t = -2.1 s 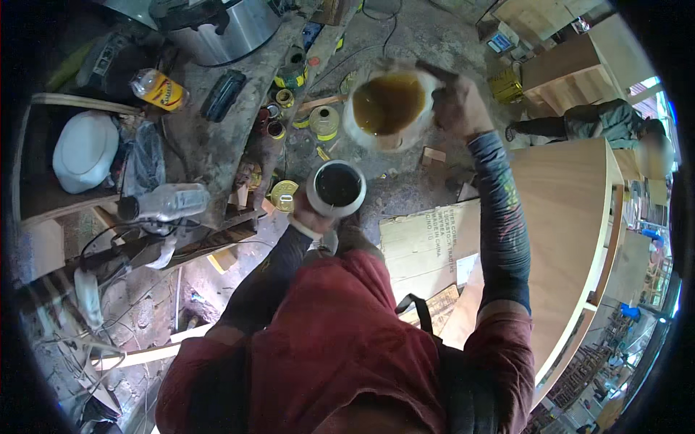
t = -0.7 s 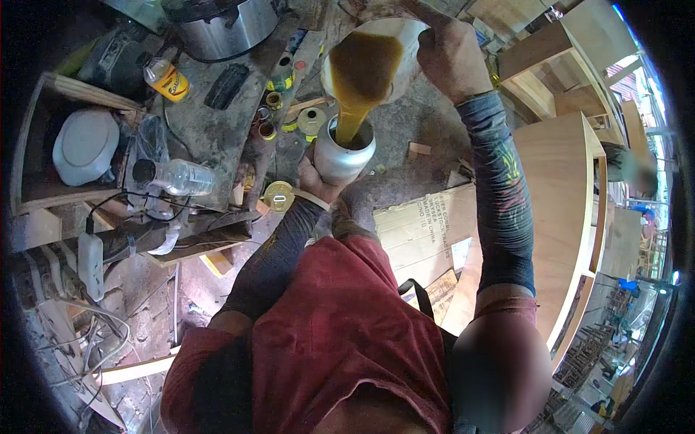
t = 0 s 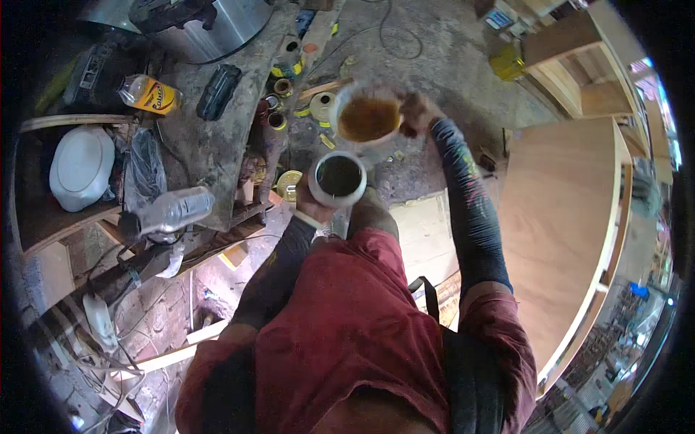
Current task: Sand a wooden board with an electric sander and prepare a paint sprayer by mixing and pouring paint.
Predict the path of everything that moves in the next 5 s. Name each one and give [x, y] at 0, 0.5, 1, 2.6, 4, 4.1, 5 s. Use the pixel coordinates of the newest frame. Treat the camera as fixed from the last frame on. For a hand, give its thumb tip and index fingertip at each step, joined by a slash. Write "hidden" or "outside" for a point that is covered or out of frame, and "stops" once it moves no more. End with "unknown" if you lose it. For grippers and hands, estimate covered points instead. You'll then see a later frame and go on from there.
metal spray gun cup: [337, 180] [302, 234] [302, 191] outside outside outside outside
white plastic pitcher: [368, 116] [307, 161] [308, 149] stops
left hand: [306, 172]/[330, 162] [324, 221]/[317, 227] [323, 186]/[328, 190] outside outside outside outside
right hand: [398, 113]/[393, 108] [313, 165]/[321, 164] [331, 180]/[333, 173] outside outside outside outside

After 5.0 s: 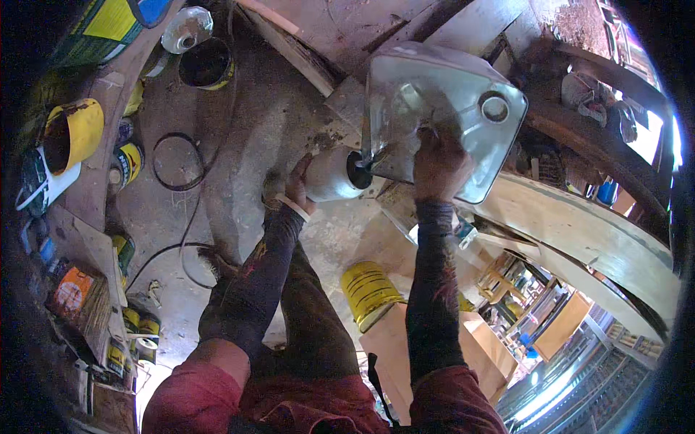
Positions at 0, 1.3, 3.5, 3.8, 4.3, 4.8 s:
metal spray gun cup: [338, 175] [301, 172] [179, 393] [207, 393] [226, 393] [212, 386]
large square metal tin: [443, 119] [408, 160] [140, 250] stops
left hand: [301, 153]/[313, 148] [268, 160]/[278, 151] [185, 400]/[168, 392] [219, 399]/[203, 392] [227, 394]/[214, 384] [216, 388]/[203, 376]
right hand: [425, 129]/[431, 127] [385, 182]/[394, 172] [296, 173]/[289, 159] [223, 222]/[218, 211] [142, 321]/[139, 323] [141, 344]/[143, 349]

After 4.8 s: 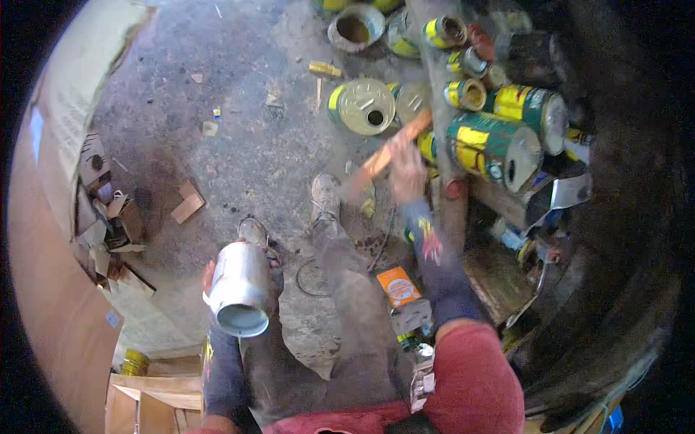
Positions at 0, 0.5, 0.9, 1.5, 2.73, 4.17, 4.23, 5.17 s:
metal spray gun cup: [240, 289] [262, 308] [232, 356] [272, 358] [254, 325] hidden hidden hidden
left hand: [204, 259]/[244, 238] [196, 278]/[228, 268] [143, 343]/[207, 315] [169, 357]/[260, 306] [136, 303]/[225, 257] unknown

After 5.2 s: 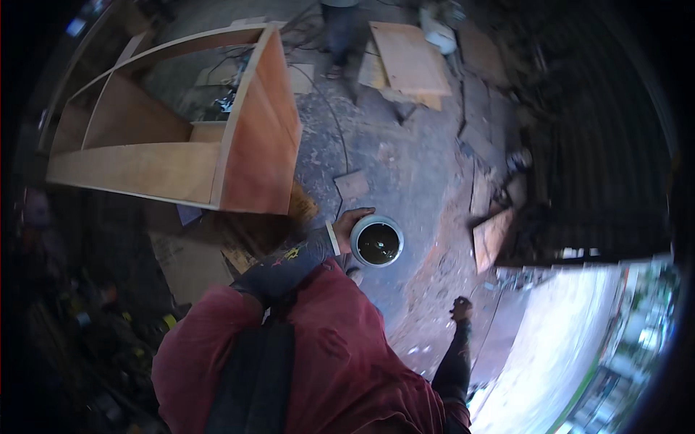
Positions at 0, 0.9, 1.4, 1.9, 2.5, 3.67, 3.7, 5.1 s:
metal spray gun cup: [377, 241] [347, 83] [318, 81] [287, 68] [232, 13] outside [231, 1] [220, 7]
metal spray gun: hidden [233, 110] [233, 110] [230, 81] outside outside outside outside
left hand: [373, 210]/[380, 221] [318, 84]/[332, 76] [295, 93]/[305, 83] [271, 86]/[271, 73] [216, 23]/[219, 18] [217, 4]/outside [216, 7]/[219, 1] [205, 20]/[206, 11]
right hand: [452, 302]/[455, 298] [332, 75]/[324, 73] [256, 105]/[244, 109] [239, 79]/[233, 82] outside outside outside outside

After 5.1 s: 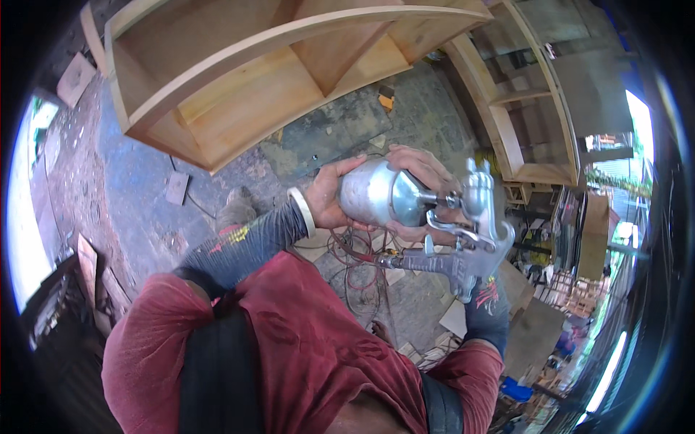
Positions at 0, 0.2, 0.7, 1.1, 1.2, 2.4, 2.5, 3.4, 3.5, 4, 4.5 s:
metal spray gun cup: [371, 193] [370, 200] [397, 174] [398, 194] [395, 194] [346, 216] [338, 212] [357, 185] [361, 184] [400, 171] [473, 230]
metal spray gun: [476, 228] [476, 216] [511, 214] [525, 232] [524, 231] [467, 241] [458, 237] [451, 208] [456, 212] [493, 181] [525, 180]
left hand: [360, 154]/[388, 172] [365, 160]/[390, 182] [365, 150]/[397, 157] [375, 144]/[402, 171] [376, 144]/[402, 174] [355, 166]/[375, 190] [347, 166]/[370, 185] [347, 151]/[375, 166] [351, 152]/[378, 166] [374, 150]/[400, 161] [340, 182]/[344, 176]
right hand: [398, 210]/[401, 155] [396, 226]/[384, 169] [417, 201]/[431, 124] [423, 231]/[423, 144] [422, 233]/[420, 147] [390, 261]/[364, 197] [349, 283]/[321, 223] [376, 211]/[378, 164] [379, 205]/[379, 163] [463, 211]/[473, 175] [535, 164]/[517, 182]

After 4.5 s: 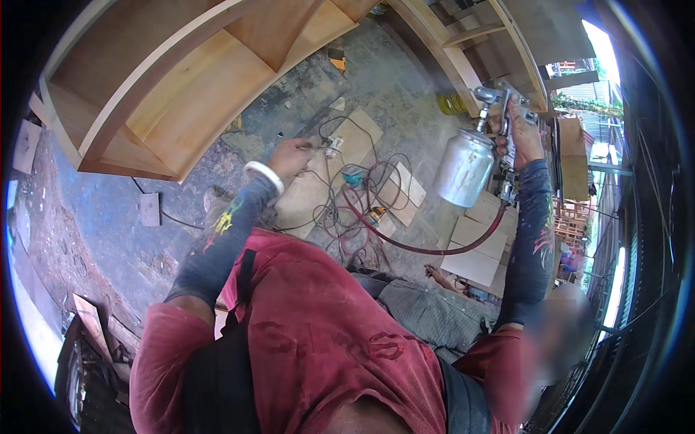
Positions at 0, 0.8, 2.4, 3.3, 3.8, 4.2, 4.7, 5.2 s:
metal spray gun cup: [464, 169] [409, 163] [369, 216] [411, 266] [434, 294] [434, 294] [434, 294] hidden
metal spray gun: [504, 112] [467, 143] [400, 203] [402, 260] [453, 316] [453, 316] [453, 316] hidden
left hand: [315, 153]/[316, 146] [433, 179]/[434, 182] [128, 245]/[130, 241] [145, 125]/[146, 120] [276, 110]/[279, 110] [293, 157]/[295, 157] [324, 230]/[326, 227] [314, 365]/[311, 358]
right hand: [513, 95]/[497, 115] [475, 133]/[456, 136] [421, 212]/[396, 201] [388, 183]/[382, 187] [342, 270]/[362, 280] [195, 283]/[188, 282] [237, 277]/[234, 268] [271, 309]/[267, 298]

